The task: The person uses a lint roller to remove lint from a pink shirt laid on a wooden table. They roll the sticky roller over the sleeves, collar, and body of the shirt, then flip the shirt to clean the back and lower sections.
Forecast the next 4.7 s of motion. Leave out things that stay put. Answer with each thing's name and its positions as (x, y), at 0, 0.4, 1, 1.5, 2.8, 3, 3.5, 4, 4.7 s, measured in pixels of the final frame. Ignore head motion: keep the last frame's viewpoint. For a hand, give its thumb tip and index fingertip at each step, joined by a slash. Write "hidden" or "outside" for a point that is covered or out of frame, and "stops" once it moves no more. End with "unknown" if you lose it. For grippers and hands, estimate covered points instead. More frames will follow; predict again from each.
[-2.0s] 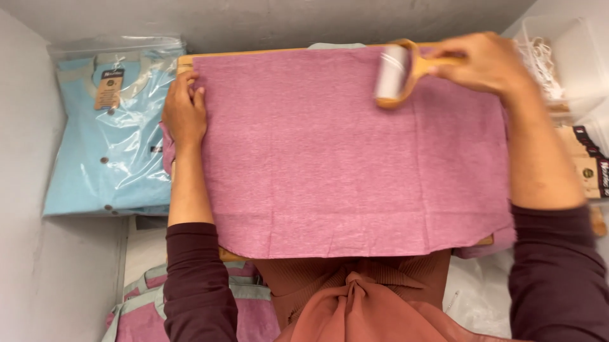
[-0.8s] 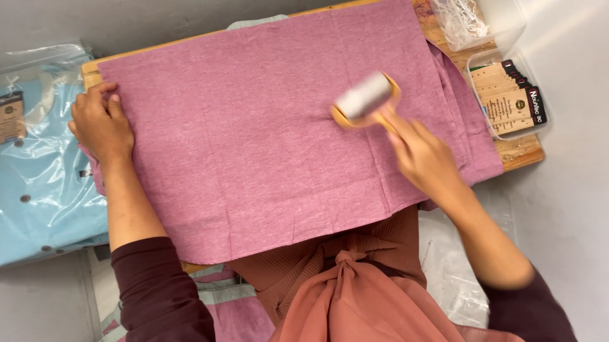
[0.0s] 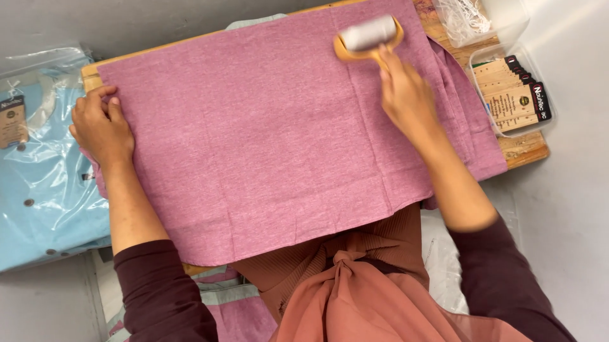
lint roller with orange handle: (371, 42) (426, 111) (416, 77) (368, 115) (292, 29) (325, 95) (363, 188) (163, 200) (158, 234)
left hand: (114, 102)/(114, 91) (111, 102)/(112, 90) (112, 103)/(113, 92) (113, 103)/(114, 91) (112, 101)/(114, 90) (111, 101)/(113, 90) (127, 139)/(109, 110) (143, 242)/(127, 235) (99, 268)/(114, 251)
right hand: (385, 71)/(381, 49) (446, 140)/(441, 116) (431, 109)/(427, 83) (392, 138)/(378, 116) (298, 60)/(296, 35) (344, 133)/(333, 105) (403, 202)/(377, 191) (195, 204)/(180, 205) (196, 232)/(181, 232)

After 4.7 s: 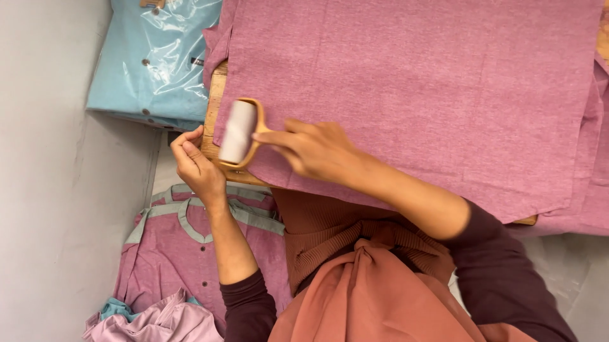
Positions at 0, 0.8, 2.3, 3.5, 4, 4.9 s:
lint roller with orange handle: (247, 134) (271, 45) (413, 46) outside (467, 110) (530, 188)
left hand: (183, 143)/(198, 135) (219, 134)/(214, 142) (237, 16)/(233, 3) (234, 17)/outside stops
right hand: (278, 148)/(265, 143) (296, 50)/(278, 49) (441, 50)/(415, 46) (390, 4)/outside (498, 134)/(483, 108) (556, 218)/(549, 186)

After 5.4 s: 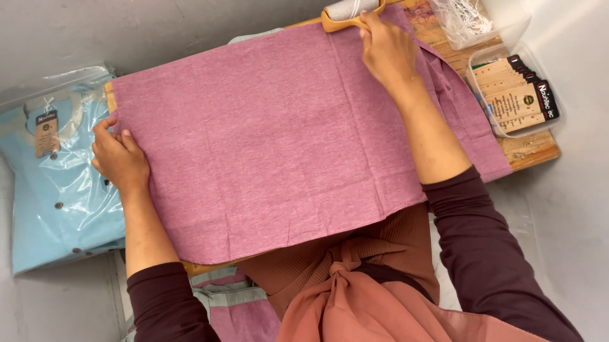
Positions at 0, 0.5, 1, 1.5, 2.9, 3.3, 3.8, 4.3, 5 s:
lint roller with orange handle: (355, 14) (444, 152) (376, 22) (479, 179) (272, 216) (348, 141) (185, 109) (218, 71) (321, 100)
right hand: (364, 33)/(362, 20) (466, 179)/(456, 155) (383, 40)/(382, 26) (516, 204)/(494, 181) (306, 210)/(286, 210) (386, 145)/(361, 134) (208, 115)/(194, 104) (234, 77)/(225, 66) (339, 109)/(330, 94)

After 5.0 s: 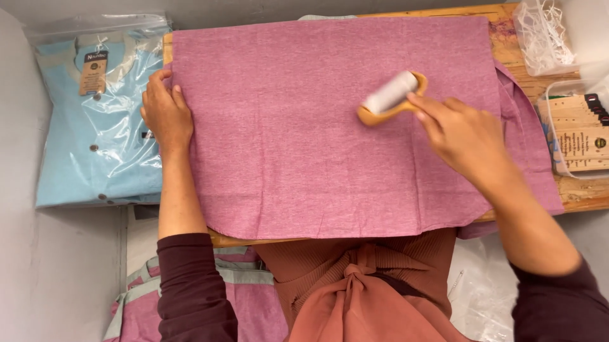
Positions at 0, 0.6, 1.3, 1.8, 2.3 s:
lint roller with orange handle: (396, 99) (397, 93) (393, 16) (506, 143) (470, 36)
right hand: (415, 111)/(405, 95) (415, 122)/(408, 102) (403, 36)/(403, 20) (519, 167)/(518, 144) (476, 57)/(476, 42)

